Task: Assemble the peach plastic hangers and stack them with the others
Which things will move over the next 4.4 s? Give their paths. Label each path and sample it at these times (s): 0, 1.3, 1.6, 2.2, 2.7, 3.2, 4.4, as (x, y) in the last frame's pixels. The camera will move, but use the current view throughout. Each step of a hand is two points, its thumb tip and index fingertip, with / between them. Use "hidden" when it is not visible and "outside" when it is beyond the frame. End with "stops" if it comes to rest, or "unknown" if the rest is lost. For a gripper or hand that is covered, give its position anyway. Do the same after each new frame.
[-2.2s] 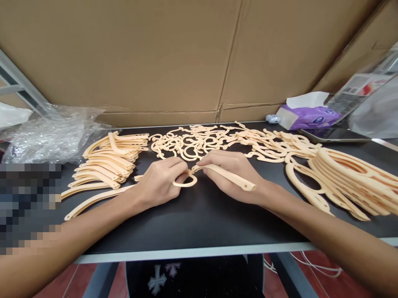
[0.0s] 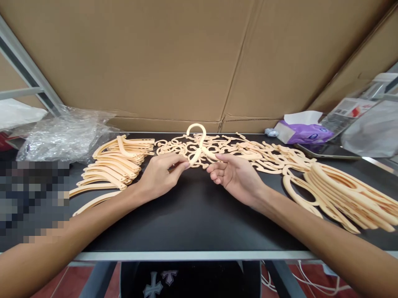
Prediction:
peach plastic hanger: (200, 149) (190, 162) stops
peach notched hanger end piece: hidden hidden hidden hidden hidden (261, 156) (231, 168)
left hand: (188, 163)/(188, 167) (194, 184)/(189, 186) (196, 202)/(190, 208) (201, 205)/(189, 209) stops
right hand: (214, 157)/(215, 160) (204, 181)/(207, 187) (203, 194)/(208, 200) (225, 157)/(224, 162) (231, 153)/(226, 153) (267, 156)/(259, 155) (225, 165)/(224, 166)

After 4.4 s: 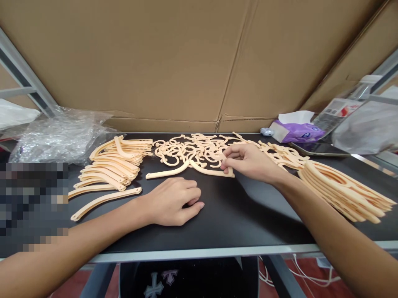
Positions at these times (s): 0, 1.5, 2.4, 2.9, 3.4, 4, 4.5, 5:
peach plastic hanger: (189, 162) (178, 166) (167, 167) (166, 167) (165, 168) (165, 168) (164, 169) (162, 170)
peach notched hanger end piece: (229, 167) (213, 171) (215, 175) (217, 177) (218, 181) stops
left hand: (201, 204)/(189, 208) (191, 178)/(199, 177) (189, 179)/(196, 181) (190, 181)/(196, 184) (190, 182)/(194, 186) stops
right hand: (223, 164)/(222, 165) (203, 179)/(220, 181) (217, 173)/(219, 179) (214, 176)/(222, 184) (211, 181)/(221, 188) (211, 182)/(226, 188) stops

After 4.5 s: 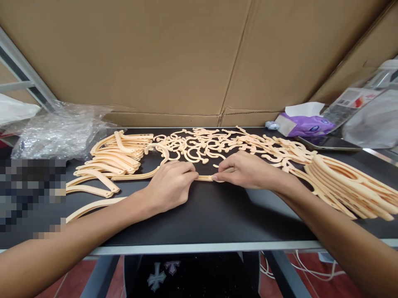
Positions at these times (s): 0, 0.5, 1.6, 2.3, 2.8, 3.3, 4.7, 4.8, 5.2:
peach plastic hanger: (164, 164) (163, 165) (171, 132) (185, 120) (181, 126) (179, 123) (190, 130) (192, 130) (196, 131)
peach notched hanger end piece: (220, 178) (217, 177) (238, 146) (253, 140) (255, 131) (253, 126) hidden hidden (282, 94)
peach notched hanger end piece: hidden hidden hidden (261, 161) (261, 161) (256, 158) (186, 151) (182, 151) (182, 156)
left hand: (191, 176)/(195, 180) (191, 177)/(195, 181) (189, 170)/(200, 159) (177, 153)/(180, 144) (177, 154)/(180, 151) (176, 154)/(178, 149) (182, 151)/(180, 160) (181, 151)/(179, 161) (186, 158)/(184, 168)
right hand: (212, 177)/(226, 184) (213, 176)/(227, 182) (227, 145)/(234, 155) (241, 136)/(251, 150) (271, 129)/(262, 135) (258, 159)/(258, 163) (186, 151)/(185, 156) (190, 148)/(188, 154) (204, 131)/(201, 138)

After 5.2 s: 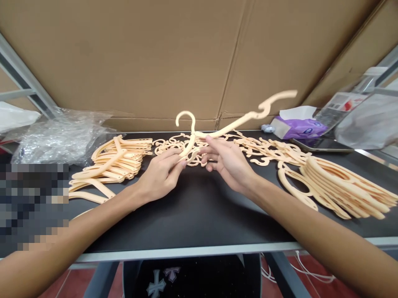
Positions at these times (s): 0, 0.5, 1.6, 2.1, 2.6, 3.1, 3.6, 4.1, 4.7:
peach plastic hanger: (193, 136) (206, 130) (226, 136) (227, 133) (224, 136) (220, 139) stops
peach notched hanger end piece: (272, 102) (287, 120) (263, 132) (280, 124) (275, 127) (273, 126) (276, 128) (273, 128) (267, 125)
peach notched hanger end piece: (180, 161) (175, 160) (174, 168) (171, 159) (175, 167) (175, 172) (175, 173) (175, 173) (179, 174)
left hand: (185, 162)/(183, 172) (182, 158)/(178, 169) (181, 165)/(178, 173) (175, 161)/(179, 166) (177, 167)/(172, 172) (177, 172)/(177, 175) (178, 171)/(177, 176) (178, 171)/(178, 176) (182, 173)/(184, 174)
right hand: (201, 136)/(199, 143) (211, 131)/(203, 136) (208, 142)/(207, 146) (209, 144)/(210, 148) (207, 150)/(208, 152) stops

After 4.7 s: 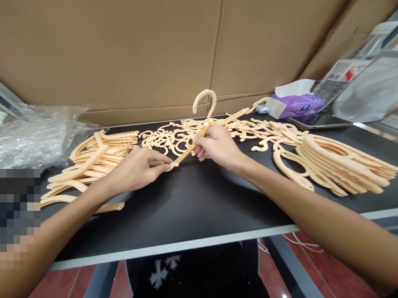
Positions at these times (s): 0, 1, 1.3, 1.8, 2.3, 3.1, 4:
peach notched hanger end piece: (258, 103) (258, 89) (255, 94) (251, 95) (252, 92) (249, 101) (250, 107)

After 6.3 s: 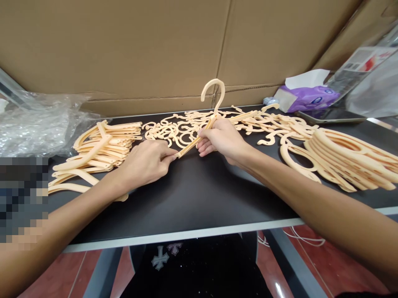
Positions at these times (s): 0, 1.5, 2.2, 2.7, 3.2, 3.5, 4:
peach plastic hanger: (215, 117) (203, 99) (204, 100) (209, 100) (217, 87) (182, 113) (192, 111)
peach notched hanger end piece: (267, 108) (256, 102) hidden hidden hidden hidden hidden
peach notched hanger end piece: (170, 157) (159, 138) (158, 139) (155, 136) (129, 105) (134, 109) (142, 115)
left hand: (175, 156)/(175, 162) (166, 138)/(165, 144) (164, 137)/(162, 142) (165, 138)/(166, 129) (154, 116)/(144, 107) (171, 146)/(169, 123) (158, 120)/(155, 122)
right hand: (197, 135)/(199, 136) (205, 102)/(202, 114) (233, 90)/(226, 98) (226, 105)/(229, 101) (231, 102)/(235, 98) (208, 113)/(212, 111) (213, 116)/(215, 111)

